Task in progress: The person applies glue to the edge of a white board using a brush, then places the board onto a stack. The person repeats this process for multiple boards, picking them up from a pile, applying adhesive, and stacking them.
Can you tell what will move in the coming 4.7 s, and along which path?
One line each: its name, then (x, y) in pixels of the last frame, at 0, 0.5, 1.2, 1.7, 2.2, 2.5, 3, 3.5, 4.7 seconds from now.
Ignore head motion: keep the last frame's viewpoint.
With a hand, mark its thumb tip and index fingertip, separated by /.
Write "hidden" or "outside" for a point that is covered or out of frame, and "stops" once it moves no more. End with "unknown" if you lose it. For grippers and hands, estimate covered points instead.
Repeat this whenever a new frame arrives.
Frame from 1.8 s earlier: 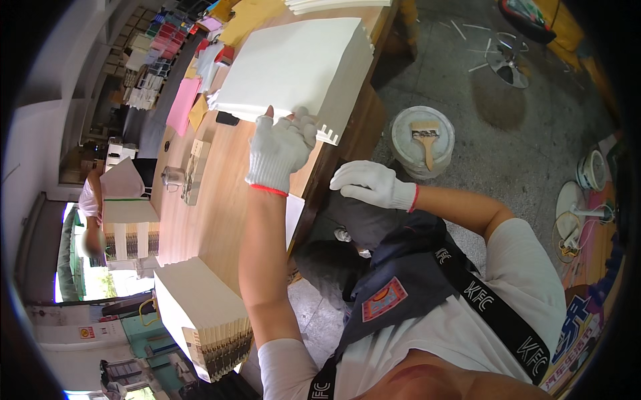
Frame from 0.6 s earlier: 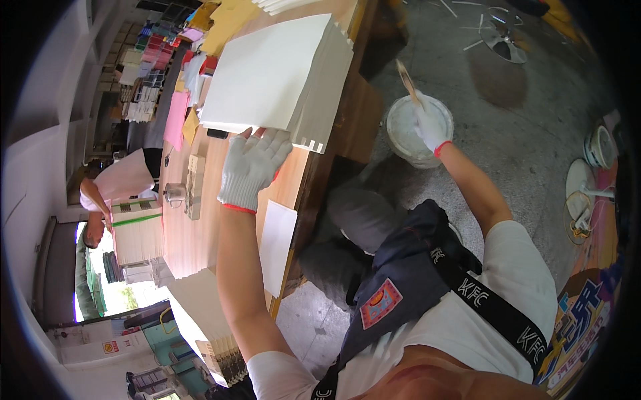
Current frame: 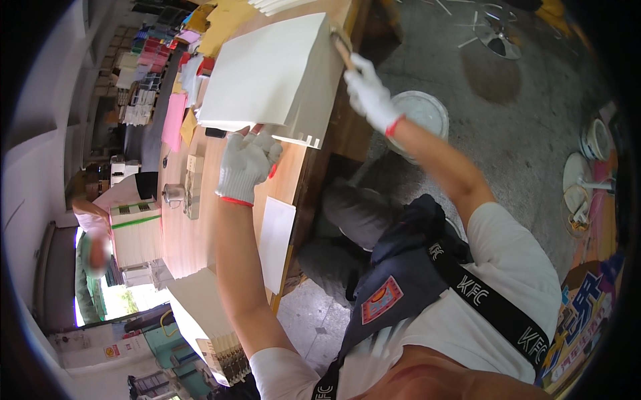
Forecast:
wooden-handled glue brush: (344, 52) (399, 126) (418, 142) stops
white paper pad: (262, 72) (258, 76) (258, 76) (241, 77) (213, 196) (233, 237) stops
printed paper strip with white back: (275, 243) (275, 243) (275, 243) (275, 243) (275, 243) (275, 243) (275, 243) (248, 269) (248, 268)
left hand: (242, 128)/(259, 123) (242, 125)/(258, 118) (252, 114)/(261, 108) (245, 106)/(257, 95) (200, 233)/(206, 221) (236, 269)/(237, 261) (256, 272)/(244, 275) (282, 281)/(264, 282) (282, 281)/(260, 279)
right hand: (349, 73)/(351, 59) (406, 147)/(407, 129) (336, 93)/(306, 89) outside/(332, 4) (232, 134)/(246, 131) (256, 194)/(267, 190) (267, 190)/(269, 178) (297, 215)/(273, 184) (299, 218)/(275, 183)

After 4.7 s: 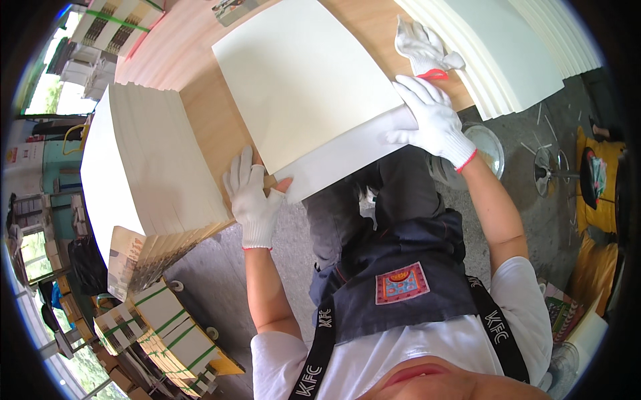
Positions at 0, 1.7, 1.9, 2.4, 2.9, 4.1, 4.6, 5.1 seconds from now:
printed paper strip with white back: (346, 152) (349, 151) (353, 150) (361, 144) (323, 163) (356, 140) (323, 126) (320, 128)
left hand: (286, 181)/(259, 157) (276, 189)/(271, 183) (311, 190)/(300, 172) (367, 172)/(359, 153) (395, 148)/(391, 135) (334, 166)/(347, 143) (289, 144)/(282, 144) (289, 144)/(277, 145)
right hand: (390, 137)/(399, 82) (353, 117)/(359, 104) (355, 116)/(360, 103) (356, 119)/(355, 107) (353, 112)/(349, 103) (351, 104)/(354, 102) (361, 117)/(373, 100) (359, 108)/(371, 99)

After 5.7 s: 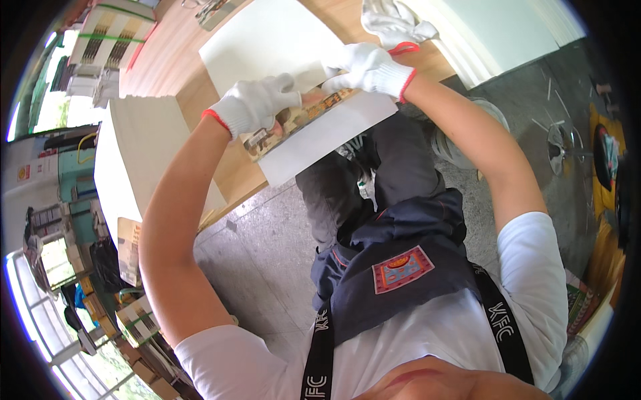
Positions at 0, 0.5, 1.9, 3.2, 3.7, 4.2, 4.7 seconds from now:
white paper pad: (272, 60) (272, 60) (272, 60) (260, 57) (121, 146) (118, 181) (108, 184)
printed paper strip with white back: (298, 118) (305, 112) (287, 128) (284, 87) (158, 226) (135, 218) (121, 249)
spare white glove with red cuff: (396, 25) (373, 28) (319, 130) (393, 28) stops
left hand: (273, 125)/(313, 98) (273, 119)/(328, 94) (273, 121)/(325, 93) (224, 116)/(233, 106) (122, 248)/(109, 233) (126, 253)/(132, 248) (112, 255)/(89, 254)
right hand: (329, 86)/(340, 76) (389, 31)/(375, 13) (332, 119)/(329, 116) (312, 17)/(308, 33) (202, 58)/(202, 48) (128, 144)/(149, 117) (147, 157)/(151, 140)

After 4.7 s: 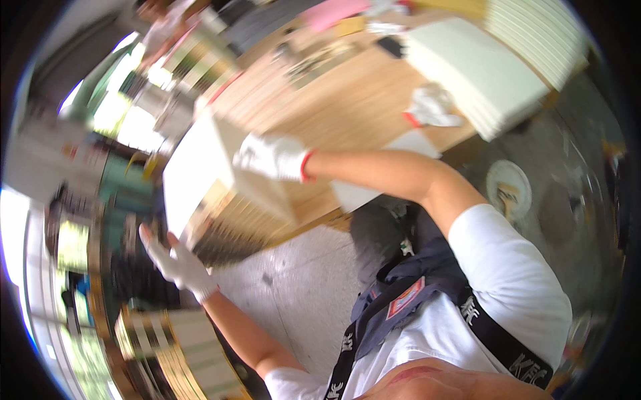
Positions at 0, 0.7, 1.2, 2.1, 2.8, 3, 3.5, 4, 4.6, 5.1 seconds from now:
white paper pad: (476, 68) (506, 71) (497, 66) (357, 127) (352, 126) stops
left hand: (174, 232)/(151, 219) (468, 95)/(477, 102) (463, 73)/(464, 80) (310, 162)/(310, 150) (345, 206)/(323, 191) (345, 208)/(323, 191) (349, 206)/(325, 191) (347, 207)/(322, 188) (346, 224)/(340, 202) (346, 208)/(355, 196)
right hand: (247, 161)/(251, 152) (447, 191)/(442, 195) (510, 132)/(506, 107) (408, 112)/(406, 113) (421, 159)/(424, 126) (419, 165)/(421, 128) (422, 163)/(423, 126) (421, 164)/(422, 128) (422, 161)/(422, 125) (411, 146)/(404, 125)

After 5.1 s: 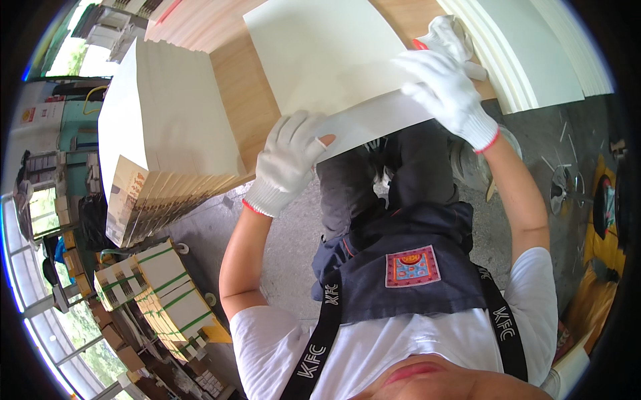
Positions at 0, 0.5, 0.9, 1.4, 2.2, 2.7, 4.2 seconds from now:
printed paper strip with white back: (369, 121) (375, 117) (352, 94) (343, 100) (352, 97) (356, 96) (349, 95)
spare white glove with red cuff: (449, 42) (449, 42) (449, 42) (449, 42) (429, 38) (348, 125) (439, 41)
left hand: (310, 153)/(322, 140) (312, 137)/(313, 123) (307, 109)/(297, 114) (304, 113)/(296, 94) (310, 108)/(368, 88) (322, 107)/(358, 79) (321, 105)/(359, 82)
right hand: (409, 89)/(405, 59) (370, 82)/(418, 82) (381, 78)/(388, 76) (374, 78)/(381, 72) (445, 32)/(441, 18) (354, 121)/(342, 115) (408, 82)/(399, 62)

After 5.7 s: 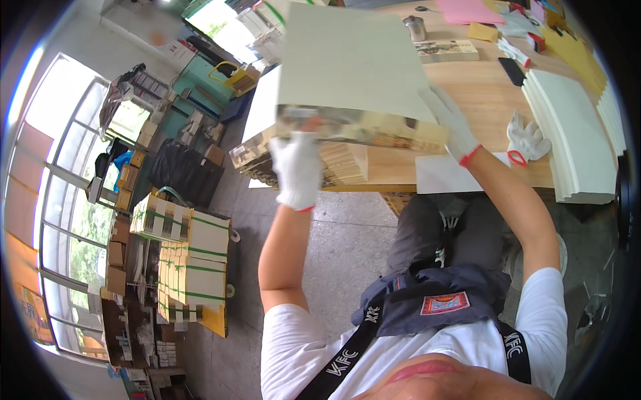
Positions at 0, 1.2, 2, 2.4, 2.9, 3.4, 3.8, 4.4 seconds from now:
white paper pad: (351, 75) (290, 81) stops
white paper pad: (573, 130) (573, 130) (573, 130) (586, 136) (572, 111) (453, 122) (451, 128) (452, 128)
printed paper strip with white back: (363, 128) (288, 122) stops
printed paper strip with white back: (456, 174) (456, 174) (456, 174) (456, 174) (456, 174) (456, 174) (456, 174) (457, 197)
left hand: (303, 118)/(300, 114) (278, 179)/(264, 156) (559, 146)/(564, 159) (568, 121)/(570, 136) (549, 96)/(557, 105) (413, 125)/(415, 117) (411, 141)/(407, 142) (415, 188)/(404, 164)
right hand: (425, 90)/(419, 86) (498, 138)/(509, 124) (513, 227)/(516, 212) (556, 206)/(563, 193) unknown

